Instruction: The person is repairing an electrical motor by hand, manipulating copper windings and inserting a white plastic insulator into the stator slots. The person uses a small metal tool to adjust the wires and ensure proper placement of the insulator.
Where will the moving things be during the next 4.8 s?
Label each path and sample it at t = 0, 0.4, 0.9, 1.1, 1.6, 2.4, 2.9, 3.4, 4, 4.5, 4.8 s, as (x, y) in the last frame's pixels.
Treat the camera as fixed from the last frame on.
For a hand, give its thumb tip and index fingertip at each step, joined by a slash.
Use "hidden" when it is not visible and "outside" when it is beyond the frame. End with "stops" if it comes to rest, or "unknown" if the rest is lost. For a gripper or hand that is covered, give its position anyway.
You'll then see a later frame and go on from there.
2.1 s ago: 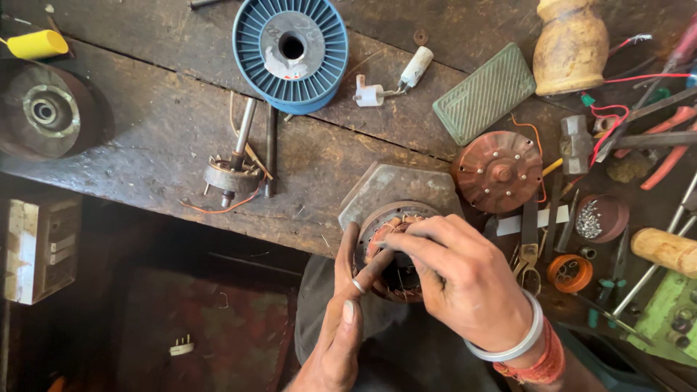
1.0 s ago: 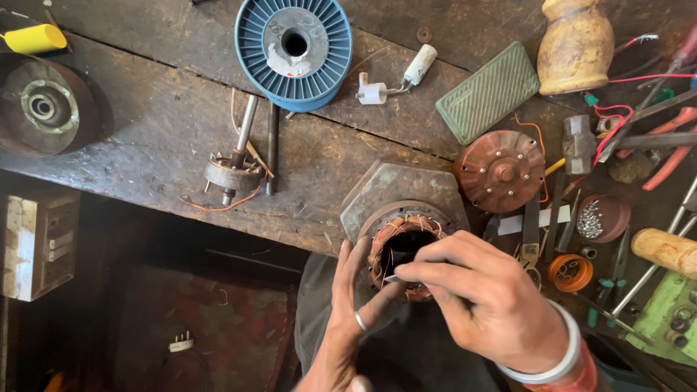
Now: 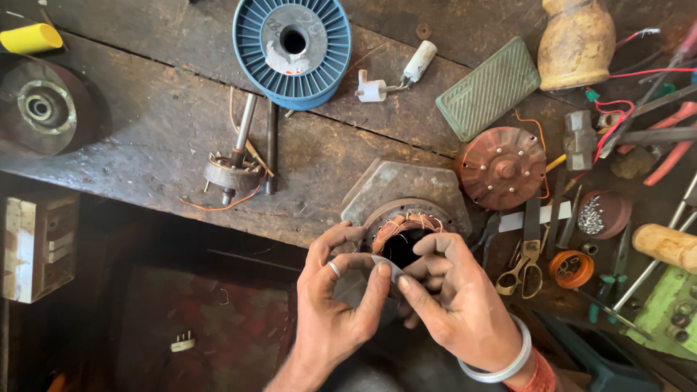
small flat metal knife blade: (392, 269) (424, 297) (451, 278) (418, 263) (397, 250) (392, 245) (392, 247) (406, 247) (407, 246) (416, 244) (405, 248)
left hand: (384, 272)/(376, 262) (390, 256)/(399, 225) (396, 250)/(393, 238) (394, 228)/(386, 221) (357, 219)/(384, 198) (335, 238)/(371, 187) (295, 244)/(361, 171) (387, 259)/(379, 222) (389, 247)/(375, 217) (385, 260)/(376, 216) (386, 249)/(378, 219)
right hand: (404, 285)/(414, 253) (446, 307)/(429, 274) (460, 297)/(450, 267) (429, 283)/(427, 252) (409, 264)/(402, 239) (411, 259)/(400, 240) (418, 256)/(405, 238) (422, 257)/(412, 238) (422, 251)/(405, 238) (430, 255)/(417, 236) (417, 258)/(407, 241)

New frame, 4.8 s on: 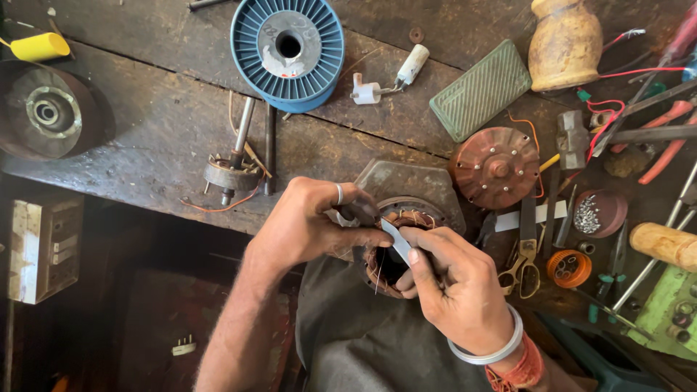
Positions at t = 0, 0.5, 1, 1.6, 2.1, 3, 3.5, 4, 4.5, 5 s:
small flat metal knife blade: (400, 243) (411, 244) (400, 246) (389, 248) (396, 253) (393, 213) (382, 230) (378, 237) (383, 249) (387, 233)
left hand: (381, 244)/(373, 215) (389, 239)/(367, 210) (372, 263)/(370, 245) (376, 226)/(367, 216) (382, 230)/(372, 220) (334, 248)/(403, 249) (323, 249)/(399, 242) (320, 256)/(398, 240) (293, 281)/(397, 258) (315, 261)/(398, 247)
right hand: (412, 253)/(402, 237) (433, 255)/(416, 236) (388, 286)/(389, 272) (397, 262)/(392, 236) (406, 266)/(397, 240) (414, 217)/(396, 206) (404, 228)/(383, 224) (405, 234)/(383, 229) (413, 245)/(389, 242) (411, 234)/(390, 225)

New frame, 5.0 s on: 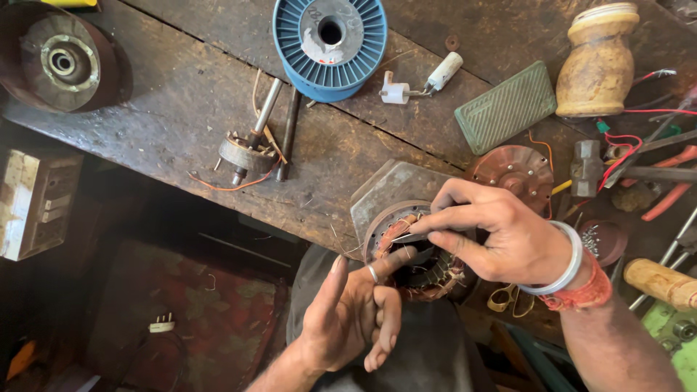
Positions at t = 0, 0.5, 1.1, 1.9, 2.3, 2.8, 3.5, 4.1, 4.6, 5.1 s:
small flat metal knife blade: (411, 237) (402, 237) (426, 267) (413, 260) (412, 259) (523, 242) hidden hidden hidden hidden
left hand: (332, 256)/(413, 253) (331, 259)/(410, 248) (377, 362)/(400, 283) (429, 354)/(397, 246) (409, 366)/(398, 247) (395, 312)/(386, 265) (395, 256)/(395, 240) (402, 250)/(397, 226) (391, 248)/(387, 233) (398, 253)/(400, 233)
right hand: (435, 242)/(416, 230) (427, 244)/(408, 233) (455, 275)/(442, 261) (418, 264)/(419, 225) (416, 263)/(418, 225) (522, 253)/(534, 225) (502, 261)/(515, 248) (421, 252)/(431, 240) (411, 259)/(416, 242) (429, 253)/(435, 242)

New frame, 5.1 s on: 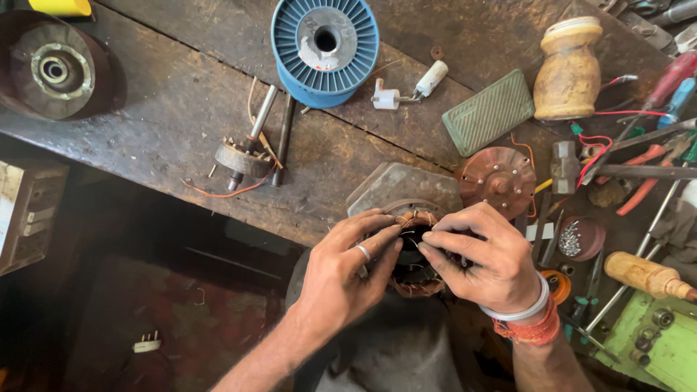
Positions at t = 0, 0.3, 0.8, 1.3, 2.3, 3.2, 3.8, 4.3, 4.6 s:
right hand: (425, 245)/(431, 233) (418, 249)/(426, 229) (426, 249)/(423, 234) (432, 240)/(429, 228) (415, 235)/(415, 220) (426, 233)/(419, 224) (442, 244)/(417, 223) (415, 237)/(419, 221) (439, 242)/(446, 217)

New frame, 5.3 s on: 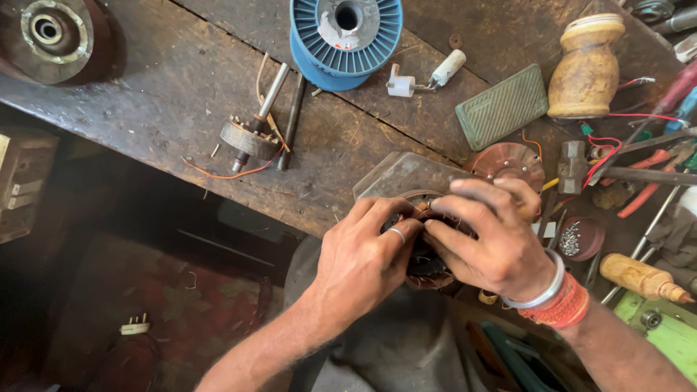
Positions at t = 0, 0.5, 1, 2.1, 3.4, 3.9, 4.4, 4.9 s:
right hand: (437, 237)/(433, 221) (462, 239)/(451, 224) (445, 238)/(432, 222) (446, 235)/(431, 219) (432, 238)/(435, 225) (442, 241)/(436, 224) (432, 235)/(435, 228) (443, 239)/(433, 225)

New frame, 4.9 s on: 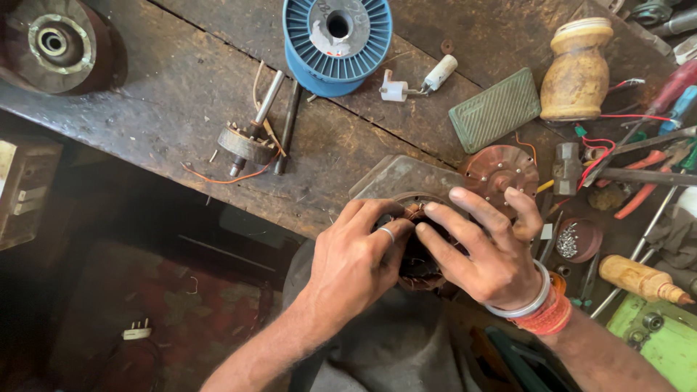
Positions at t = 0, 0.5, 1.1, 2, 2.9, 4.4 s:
right hand: (435, 239)/(425, 225) (434, 239)/(427, 220) (418, 234)/(423, 223) (430, 234)/(426, 224) (435, 234)/(434, 217) (435, 228)/(437, 216)

